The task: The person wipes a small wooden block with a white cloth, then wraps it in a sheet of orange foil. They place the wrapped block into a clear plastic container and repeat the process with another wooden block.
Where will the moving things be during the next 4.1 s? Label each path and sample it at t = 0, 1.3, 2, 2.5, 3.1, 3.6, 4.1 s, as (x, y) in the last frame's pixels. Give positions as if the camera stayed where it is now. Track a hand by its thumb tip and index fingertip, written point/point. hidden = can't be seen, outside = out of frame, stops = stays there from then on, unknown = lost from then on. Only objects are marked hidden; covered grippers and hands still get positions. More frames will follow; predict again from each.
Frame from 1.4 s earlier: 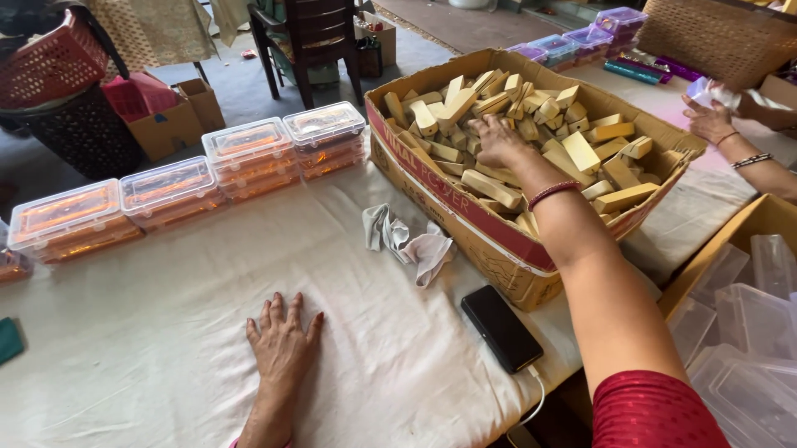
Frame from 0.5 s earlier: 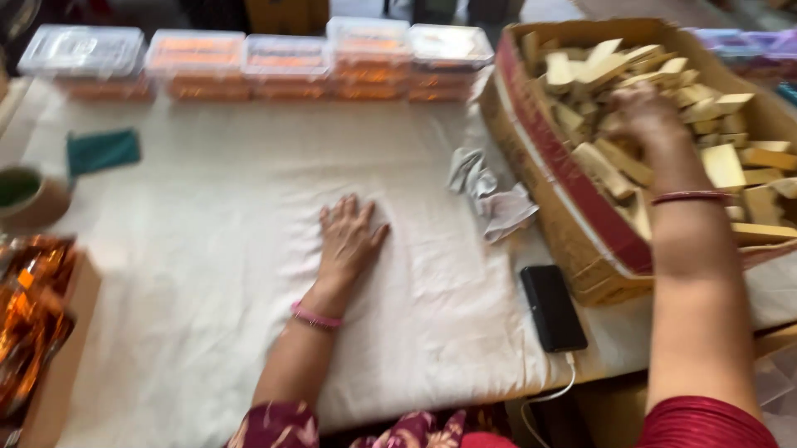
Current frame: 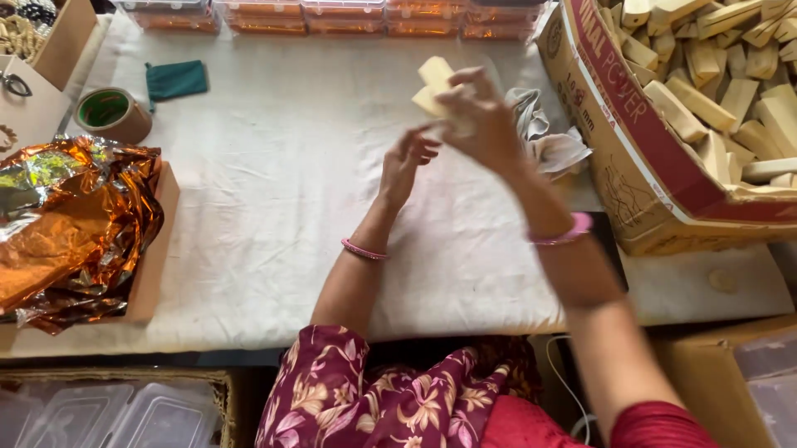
white cloth: (545, 137) (509, 146) (385, 178) (385, 176) (388, 166) (392, 162) (389, 169)
small wooden block: (432, 101) (381, 164) (387, 157) (391, 151) (390, 153) (390, 155) (403, 151)
small wooden block: (440, 78) (416, 172) stops
left hand: (432, 144)/(439, 133) (364, 147)/(375, 133) (379, 147)/(394, 133) (373, 142)/(384, 132) (362, 149)/(401, 138) (350, 140)/(388, 127) (353, 132)/(402, 118)
right hand: (438, 122)/(437, 97) (469, 145)/(489, 127) (399, 171)/(404, 166) (405, 184)/(390, 173) (393, 188)/(389, 176) (400, 182)/(392, 160) (387, 178)/(391, 166)

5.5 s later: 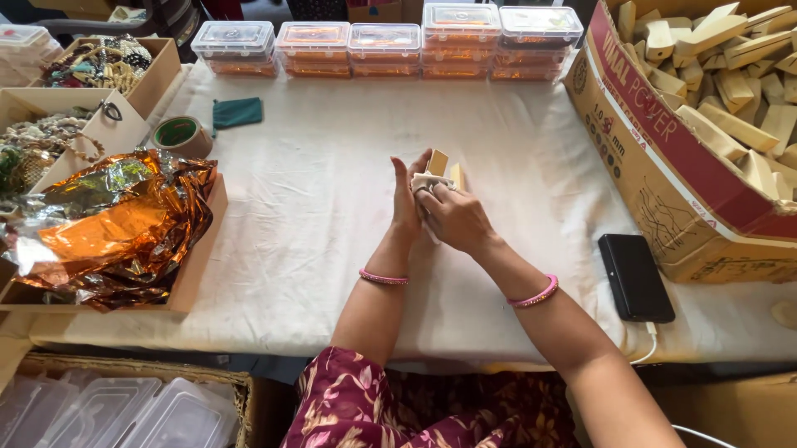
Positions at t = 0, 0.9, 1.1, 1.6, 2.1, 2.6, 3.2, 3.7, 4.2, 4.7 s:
white cloth: (430, 185) (425, 187) (467, 157) (470, 158) (484, 152) (467, 157) (446, 167) (447, 170) (443, 179) (447, 165)
small wooden block: (432, 174) (429, 174) (438, 195) (439, 194) (444, 190) (440, 187) (429, 196) (429, 198) stops
left hand: (391, 161)/(431, 149) (379, 161)/(428, 151) (391, 160)/(446, 158) (396, 159)/(449, 159) (443, 172)/(446, 158) (435, 169)/(442, 154) (415, 158)/(444, 158) (410, 157)/(446, 157) (405, 161)/(448, 162) (424, 161)/(446, 163)
right hand: (428, 207)/(429, 197) (425, 210)/(422, 198) (453, 180)/(459, 168) (458, 187)/(462, 172) (474, 173)/(477, 159) (451, 178)/(460, 167) (448, 181)/(452, 169) (453, 188)/(455, 174) (444, 191)/(450, 179) (448, 176)/(458, 167)

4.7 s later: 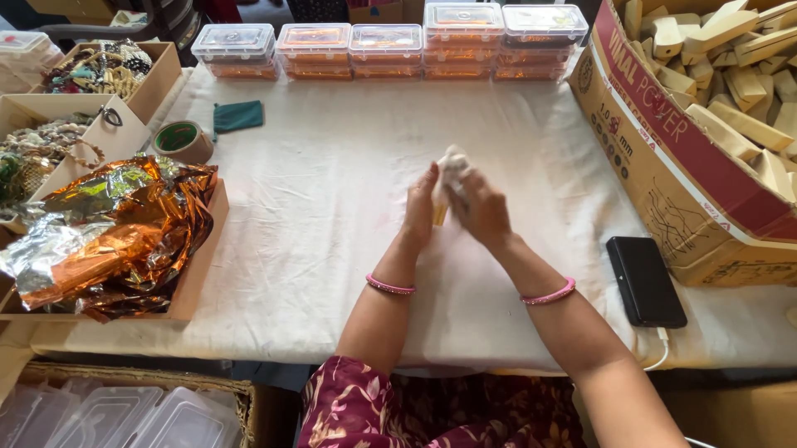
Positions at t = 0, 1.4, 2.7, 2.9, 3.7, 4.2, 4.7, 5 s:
white cloth: (455, 168) (449, 175) (434, 190) (466, 167) (434, 189) (431, 195) (435, 190) (467, 164)
small wooden block: (440, 205) (435, 203) (436, 175) (447, 198) (431, 165) (425, 167) (436, 166) (442, 195)
left hand: (432, 163)/(453, 166) (409, 166)/(439, 163) (400, 161)/(438, 158) (419, 162)/(457, 166) (422, 168)/(422, 149) (415, 165)/(416, 149) (408, 159)/(435, 151) (416, 160)/(449, 159)
right hand: (455, 179)/(465, 170) (441, 198)/(443, 183) (438, 213)/(437, 198) (461, 187)/(463, 179) (438, 203)/(440, 185) (435, 206)/(436, 186) (442, 198)/(445, 182) (462, 183)/(464, 167)

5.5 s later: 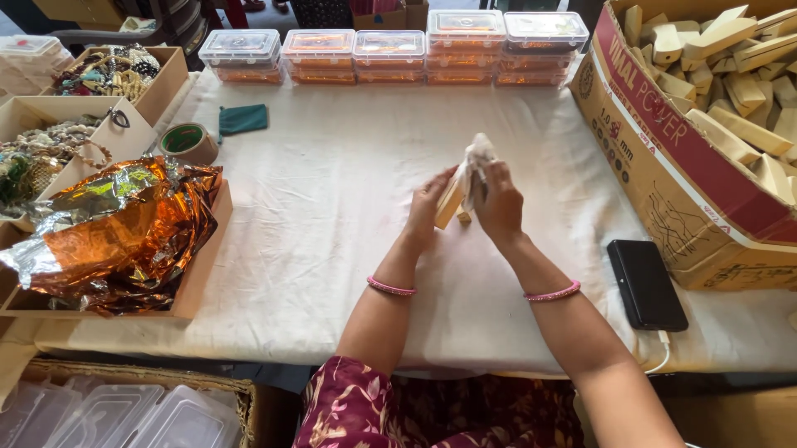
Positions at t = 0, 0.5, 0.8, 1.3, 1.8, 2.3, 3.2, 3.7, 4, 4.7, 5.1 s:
white cloth: (477, 163) (460, 172) (426, 197) (423, 195) (425, 193) (435, 189) (426, 195) (426, 190) (450, 177) (429, 187) (432, 192)
small wooden block: (450, 200) (444, 205) (431, 175) (428, 175) (426, 174) (439, 172) (430, 174) (429, 170) (432, 207) (433, 168) (440, 175)
left hand: (441, 173)/(456, 167) (439, 181)/(448, 163) (419, 172)/(430, 156) (392, 165)/(431, 160) (385, 164)/(427, 158) (396, 165)/(436, 163) (391, 166)/(431, 159) (391, 165)/(430, 156) (406, 167)/(445, 159) (391, 164)/(432, 153) (398, 168)/(440, 160)
right hand: (471, 178)/(477, 162) (452, 191)/(460, 181) (424, 219)/(426, 206) (423, 218)/(423, 207) (420, 217)/(424, 204) (425, 215)/(432, 203) (423, 216)/(423, 202) (424, 215)/(417, 199) (450, 192)/(452, 178) (428, 212)/(420, 194) (436, 213)/(431, 198)

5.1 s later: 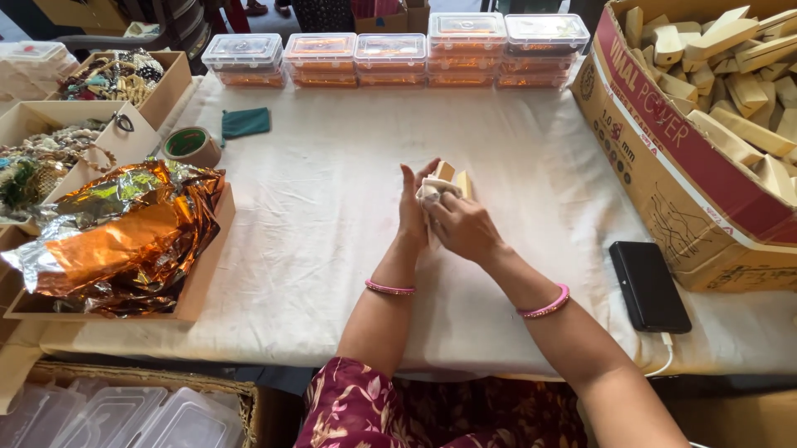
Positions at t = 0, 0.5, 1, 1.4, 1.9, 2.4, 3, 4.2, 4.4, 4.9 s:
white cloth: (435, 193) (440, 192) (477, 173) (472, 174) (468, 173) (434, 198) (471, 172) (429, 186) (455, 169) (473, 159)
small wooden block: (442, 175) (448, 177) (461, 191) (453, 192) (449, 193) (431, 172) (445, 201) (410, 185) (434, 189) (445, 194)
small wooden block: (464, 184) (464, 184) (464, 184) (464, 184) (464, 184) (464, 184) hidden (413, 170) (437, 196) (451, 205)
left hand: (400, 168)/(442, 160) (413, 167)/(449, 165) (462, 200)/(462, 174) (455, 197)/(460, 174) (454, 197)/(455, 171) (408, 168)/(429, 161) (423, 169)/(451, 170) (401, 170)/(431, 164) (426, 175)/(443, 170) (445, 184)/(454, 174)
right hand: (438, 213)/(433, 199) (441, 212)/(437, 196) (484, 186)/(471, 174) (483, 186)/(473, 172) (478, 186)/(470, 170) (434, 219)/(432, 209) (459, 193)/(462, 183) (432, 213)/(431, 199) (454, 195)/(446, 175) (474, 185)/(465, 162)

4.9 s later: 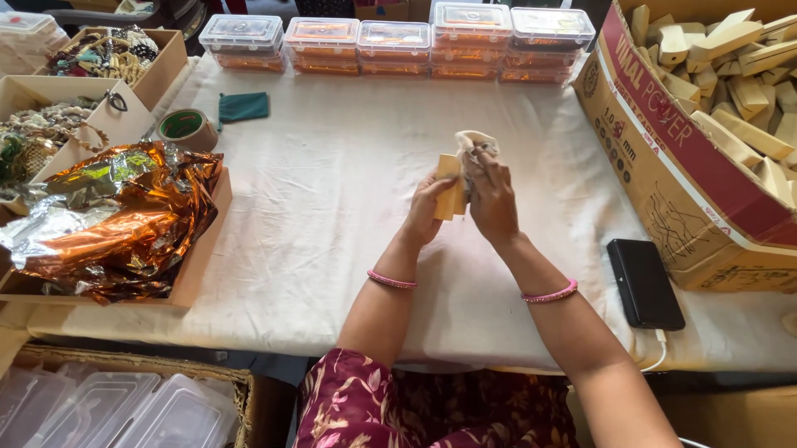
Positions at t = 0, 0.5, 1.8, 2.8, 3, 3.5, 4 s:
white cloth: (476, 152) (458, 159) (438, 170) (468, 158) (423, 184) stops
small wooden block: (446, 187) (441, 191) (425, 192) (446, 189) (413, 168) stops
small wooden block: (460, 194) hidden hidden (457, 196) (430, 159) stops
left hand: (446, 176)/(455, 167) (427, 167)/(449, 160) (412, 166)/(437, 158) (418, 160)/(453, 157) (391, 163)/(426, 157) (394, 158)/(427, 159) (396, 158)/(427, 157)
right hand: (476, 178)/(467, 155) (462, 186)/(453, 164) (439, 207)/(429, 190) (460, 186)/(451, 168) (439, 207)/(428, 195) (435, 209)/(428, 192) (441, 205)/(431, 185)

